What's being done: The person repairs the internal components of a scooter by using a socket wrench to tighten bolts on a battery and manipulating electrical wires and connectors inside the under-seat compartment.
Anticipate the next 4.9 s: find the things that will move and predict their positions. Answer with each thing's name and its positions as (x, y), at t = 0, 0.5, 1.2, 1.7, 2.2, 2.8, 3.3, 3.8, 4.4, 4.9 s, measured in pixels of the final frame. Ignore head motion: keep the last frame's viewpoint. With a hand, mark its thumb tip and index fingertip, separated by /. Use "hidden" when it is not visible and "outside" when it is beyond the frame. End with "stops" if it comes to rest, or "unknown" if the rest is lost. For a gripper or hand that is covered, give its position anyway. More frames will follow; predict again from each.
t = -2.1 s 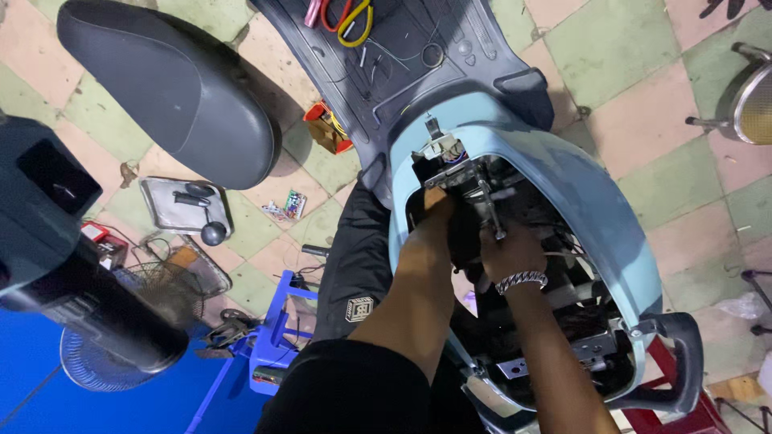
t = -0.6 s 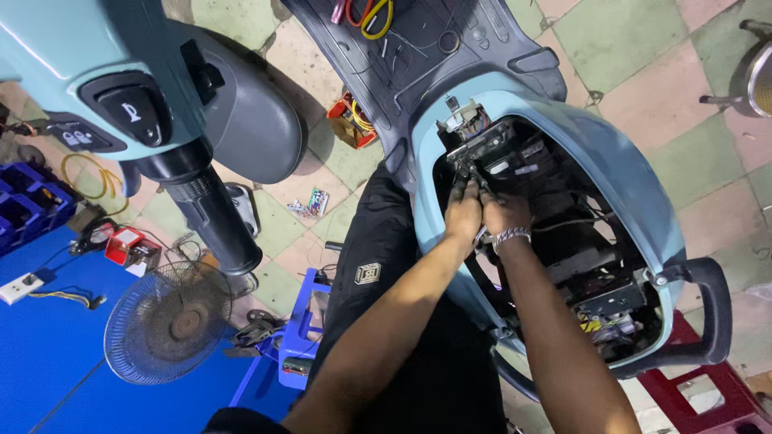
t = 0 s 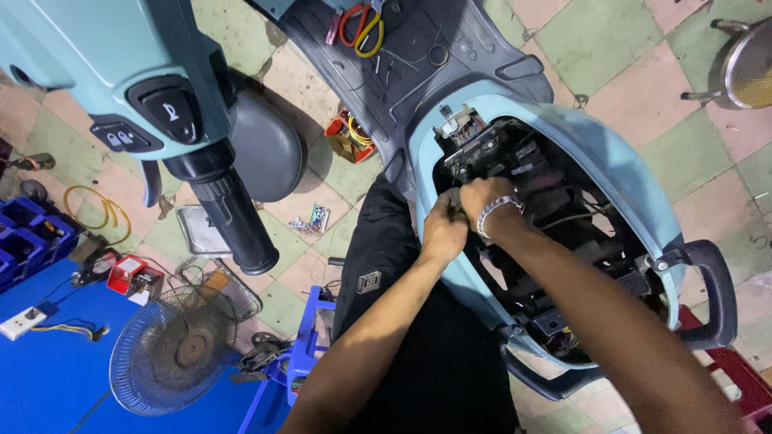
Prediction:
chrome ratchet with red-black grip: hidden (502, 218) (506, 226) (502, 231) (497, 225) (496, 217) (505, 216) (536, 220) (516, 225) (491, 226)
steel socket extension bar: (466, 177) (494, 194) (498, 194) (493, 204) (495, 202) (492, 199) (497, 194) (510, 182) (502, 188) (497, 176)
left hand: (457, 213)/(460, 190) (480, 213)/(480, 195) (496, 218)/(492, 203) (495, 225)/(489, 210) (495, 221)/(493, 205) (490, 216)/(490, 202) (499, 216)/(495, 198) (518, 214)/(520, 189) (495, 211)/(504, 201) (498, 194)/(504, 182)
right hand: (473, 208)/(476, 203) (494, 210)/(502, 220) (493, 216)/(498, 204) (492, 222)/(492, 216) (491, 218)/(488, 213) (490, 211)/(486, 218) (495, 208)/(493, 209) (516, 211)/(517, 200) (498, 206)/(502, 200) (485, 235)/(494, 206)

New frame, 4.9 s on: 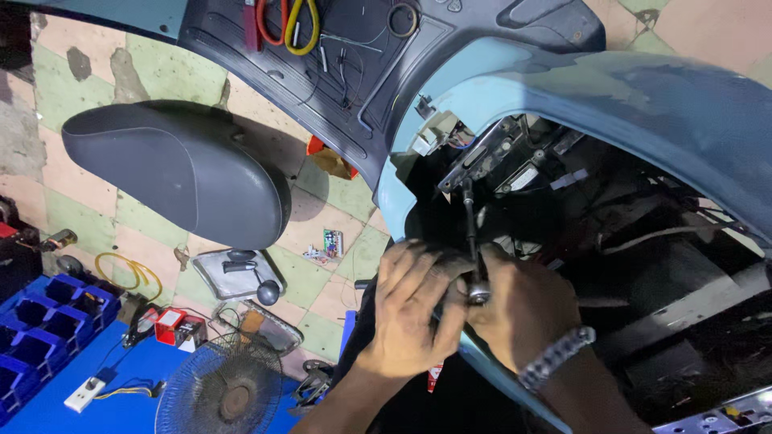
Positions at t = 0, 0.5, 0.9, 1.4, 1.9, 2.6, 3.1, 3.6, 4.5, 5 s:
chrome ratchet with red-black grip: (480, 294) (491, 273) (482, 272) (483, 266) (510, 269) (483, 271) (475, 259) (469, 246) (451, 176) (416, 221)
steel socket extension bar: (470, 229) (456, 223) (447, 223) (444, 223) (442, 222) (441, 232) (446, 216) (453, 208) (445, 190) (442, 182)
left hand: (459, 284)/(466, 265) (467, 281)/(460, 249) (465, 274)/(456, 246) (447, 265)/(453, 240) (445, 269)/(451, 251) (456, 275)/(439, 255) (441, 258)/(438, 233) (432, 260)/(433, 224) (428, 232)/(405, 218) (419, 231)/(402, 220)
right hand: (471, 311)/(485, 258) (484, 275)/(486, 251) (461, 276)/(472, 247) (468, 271)/(477, 244) (527, 249)/(526, 244) (504, 266)/(503, 237) (480, 268)/(479, 245) (478, 266)/(480, 235) (448, 161)/(478, 143) (436, 216)/(409, 197)

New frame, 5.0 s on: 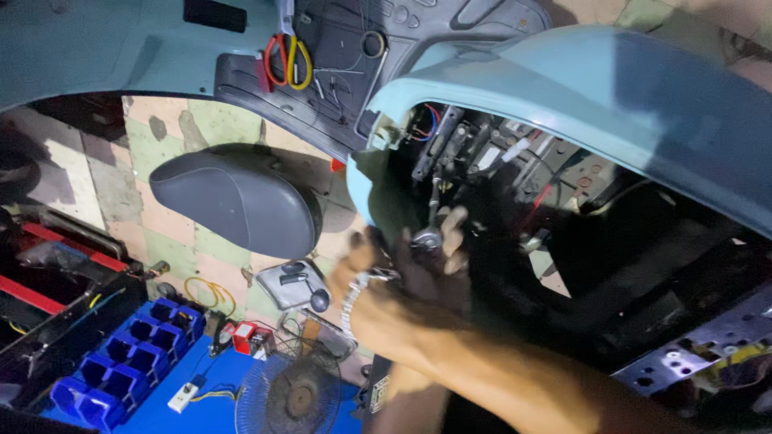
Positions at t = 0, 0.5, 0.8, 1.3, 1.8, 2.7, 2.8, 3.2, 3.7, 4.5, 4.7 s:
chrome ratchet with red-black grip: (416, 245) (429, 249) (405, 277) (441, 231) (350, 188) (414, 183) (439, 219) (496, 190) (412, 236) (400, 253) (395, 219)
steel socket extension bar: (434, 207) (451, 186) (442, 168) (425, 164) (414, 161) (417, 163) (417, 163) (419, 164) (410, 164) (411, 161) (421, 156)
left hand: (426, 251)/(412, 242) (427, 370)/(427, 355) (383, 248)/(423, 214) (415, 226)/(394, 203) (407, 167)/(398, 170) (418, 166)/(396, 163) (424, 160)/(409, 169) (435, 185)/(401, 173) (425, 188)/(422, 210) (430, 187)/(395, 194) (411, 202)/(382, 208)
right hand: (433, 238)/(408, 223) (384, 299)/(378, 264) (384, 291)/(432, 235) (468, 256)/(454, 222) (426, 143)/(427, 166) (418, 156)/(413, 154) (426, 161)/(412, 161) (432, 153)/(423, 162) (422, 162)/(420, 159) (418, 159)/(406, 159) (415, 157)/(408, 156)

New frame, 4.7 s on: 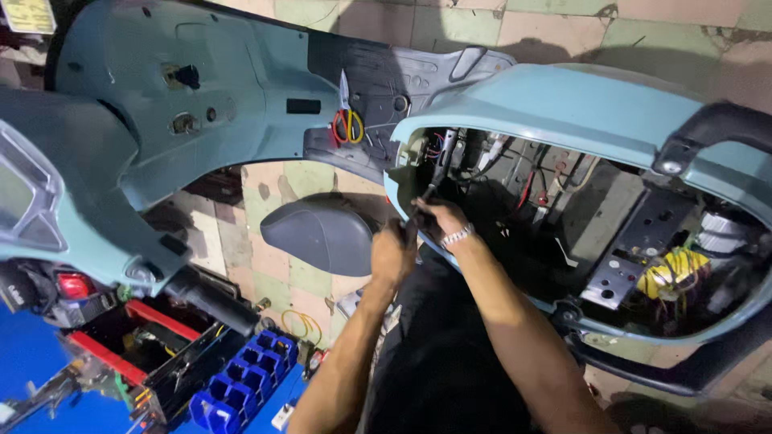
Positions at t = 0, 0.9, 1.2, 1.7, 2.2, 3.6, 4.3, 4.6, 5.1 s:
chrome ratchet with red-black grip: (404, 235) (344, 201) (366, 166) (363, 162) hidden hidden hidden hidden hidden
steel socket extension bar: (426, 199) (448, 217) (443, 211) (435, 219) (422, 210) (430, 214) (421, 212) stops
left hand: (415, 225)/(400, 235) (354, 200)/(345, 190) (373, 169)/(364, 158) (420, 227)/(412, 208) (411, 235)/(414, 207) (420, 231)/(418, 208) (415, 219)/(411, 203) (417, 228)/(406, 236) (410, 218)/(407, 204)
right hand: (419, 200)/(414, 200) (451, 217)/(437, 223) (450, 214)/(437, 221) (442, 208)/(442, 213) (436, 208)/(426, 204) (427, 199)/(429, 207) (424, 202)/(422, 206) (430, 199)/(421, 200) (429, 199)/(419, 200)

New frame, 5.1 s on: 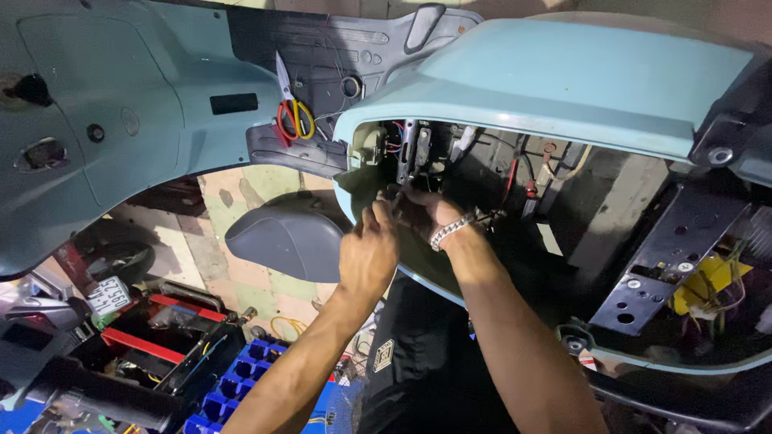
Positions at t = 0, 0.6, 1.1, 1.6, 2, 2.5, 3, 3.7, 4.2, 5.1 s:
left hand: (382, 221)/(377, 202) (389, 228)/(378, 200) (391, 225)/(382, 222) (384, 230)/(377, 198) (385, 239)/(387, 207) (388, 242)/(391, 211) (404, 227)/(380, 212) (382, 239)/(385, 210) (390, 228)/(377, 238) (406, 231)/(398, 242)

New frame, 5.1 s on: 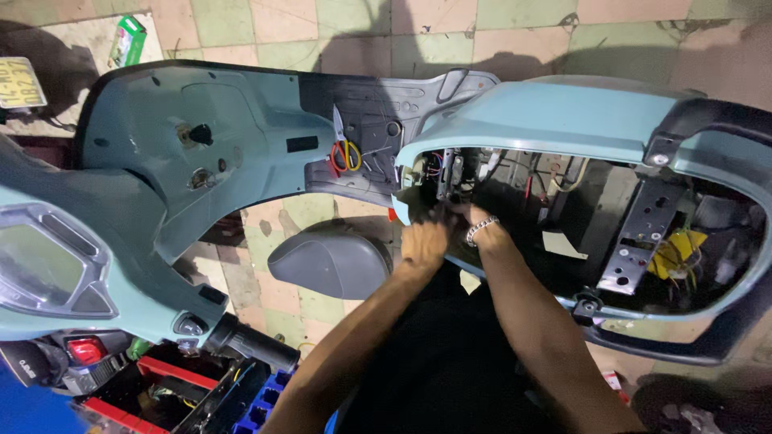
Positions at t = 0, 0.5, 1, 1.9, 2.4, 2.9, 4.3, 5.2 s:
steel socket extension bar: (440, 215) (446, 212) (448, 205) (448, 209) (448, 205) (449, 209) (456, 209) (479, 194)
left hand: (444, 228)/(437, 239) (433, 230)/(430, 234) (446, 227)/(441, 208) (451, 223)/(441, 210) (442, 223)/(442, 210) (443, 225)/(443, 209) (450, 187)/(461, 189) (464, 193)/(468, 191)
right hand: (443, 199)/(439, 202) (451, 204)/(440, 204) (451, 196)/(446, 196) (447, 197)/(441, 201) (445, 196)/(442, 201) (449, 196)/(449, 200) (454, 200)/(455, 202) (483, 205)/(494, 217)

